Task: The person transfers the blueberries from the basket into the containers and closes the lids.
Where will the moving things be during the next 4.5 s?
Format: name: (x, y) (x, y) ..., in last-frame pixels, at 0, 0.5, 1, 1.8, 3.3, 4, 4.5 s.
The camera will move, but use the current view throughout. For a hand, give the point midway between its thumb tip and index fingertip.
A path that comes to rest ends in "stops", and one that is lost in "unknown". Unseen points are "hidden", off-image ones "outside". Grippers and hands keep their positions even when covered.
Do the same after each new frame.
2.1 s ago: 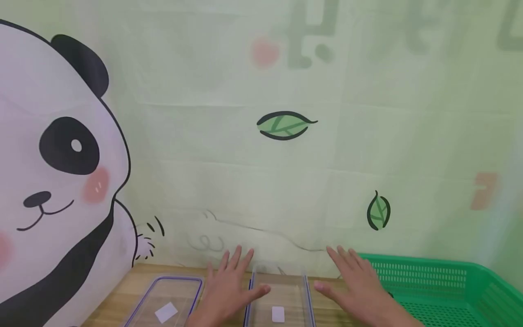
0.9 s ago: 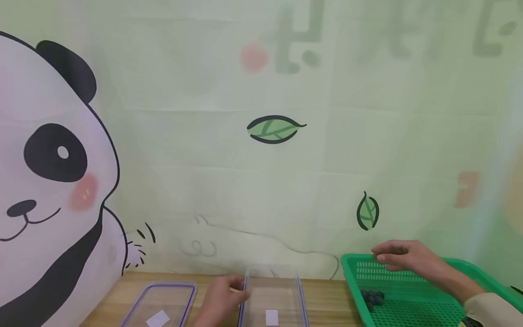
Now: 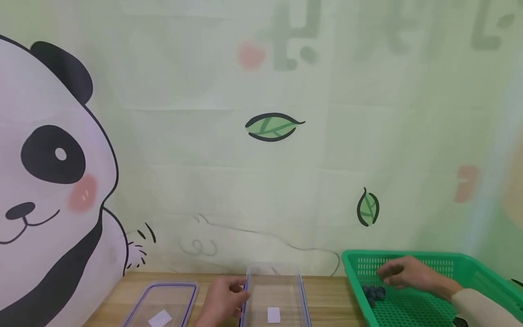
blueberry: hidden hidden (384, 296) (374, 261) (292, 265) (259, 317) hidden
right hand: (368, 269) (369, 280) (368, 286) (364, 252) (292, 254) (261, 298) (255, 313)

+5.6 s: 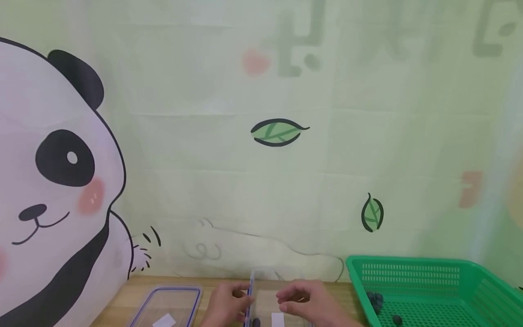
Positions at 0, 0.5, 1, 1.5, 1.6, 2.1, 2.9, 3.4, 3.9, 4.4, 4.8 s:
blueberry: (397, 320) (397, 320) (397, 320) (397, 320) (397, 320) (397, 320) (399, 322) (389, 298) (373, 259) (345, 249) (313, 264)
right hand: (275, 289) (303, 266) (339, 249) (359, 260) (362, 262) (373, 280) (384, 306) (374, 285) (360, 250) (337, 241) (308, 255)

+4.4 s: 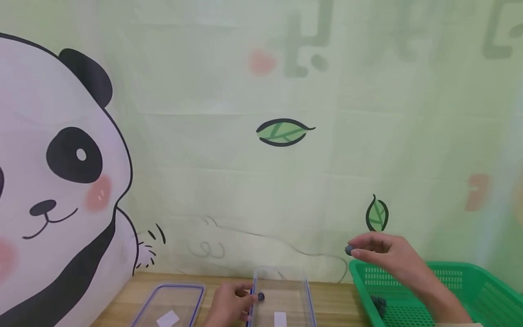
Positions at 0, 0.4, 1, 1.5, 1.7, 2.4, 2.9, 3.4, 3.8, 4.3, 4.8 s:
blueberry: (349, 250) (317, 265) (293, 285) (270, 319) (264, 326) hidden hidden outside stops
right hand: (341, 242) (312, 255) (289, 273) (267, 302) (263, 311) (261, 317) (274, 296) (305, 268) (340, 258) (369, 262) (371, 281)

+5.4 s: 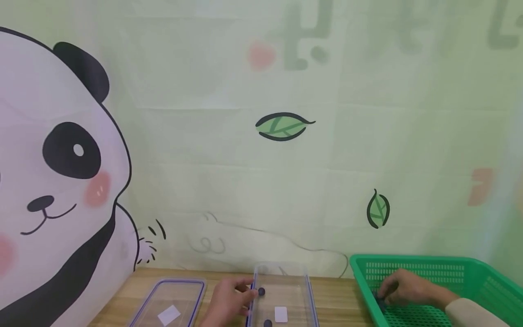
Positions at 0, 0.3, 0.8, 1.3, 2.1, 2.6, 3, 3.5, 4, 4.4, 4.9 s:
blueberry: hidden (384, 305) (383, 302) (370, 262) (345, 249) (308, 273) (285, 296) (268, 322) hidden hidden hidden
right hand: (371, 289) (371, 290) (371, 289) (357, 253) (337, 240) (304, 262) (282, 282) (266, 308) (265, 315) (265, 315) (273, 296)

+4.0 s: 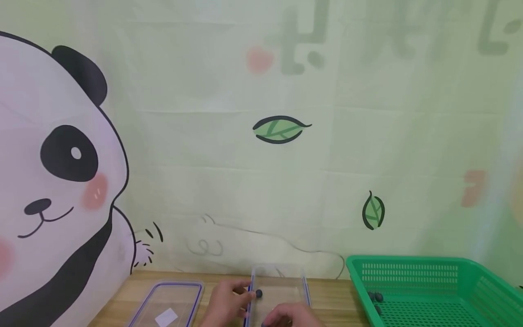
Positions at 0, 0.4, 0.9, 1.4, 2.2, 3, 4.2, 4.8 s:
blueberry: (378, 297) (378, 297) (378, 297) (378, 297) (378, 297) (378, 297) (382, 298) (370, 257)
right hand: (262, 316) (263, 316) (270, 298) (295, 261) (344, 239) (366, 267) (368, 289) (357, 249)

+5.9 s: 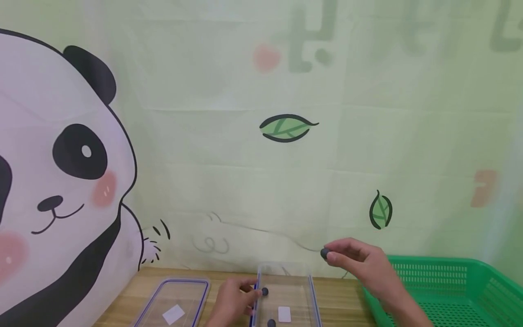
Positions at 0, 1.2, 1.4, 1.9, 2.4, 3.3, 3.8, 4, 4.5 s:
blueberry: (325, 253) (279, 320) hidden hidden hidden hidden hidden hidden hidden
right hand: (318, 245) (277, 303) (275, 307) (274, 310) (275, 309) (311, 254) (351, 234) (359, 239) (368, 267)

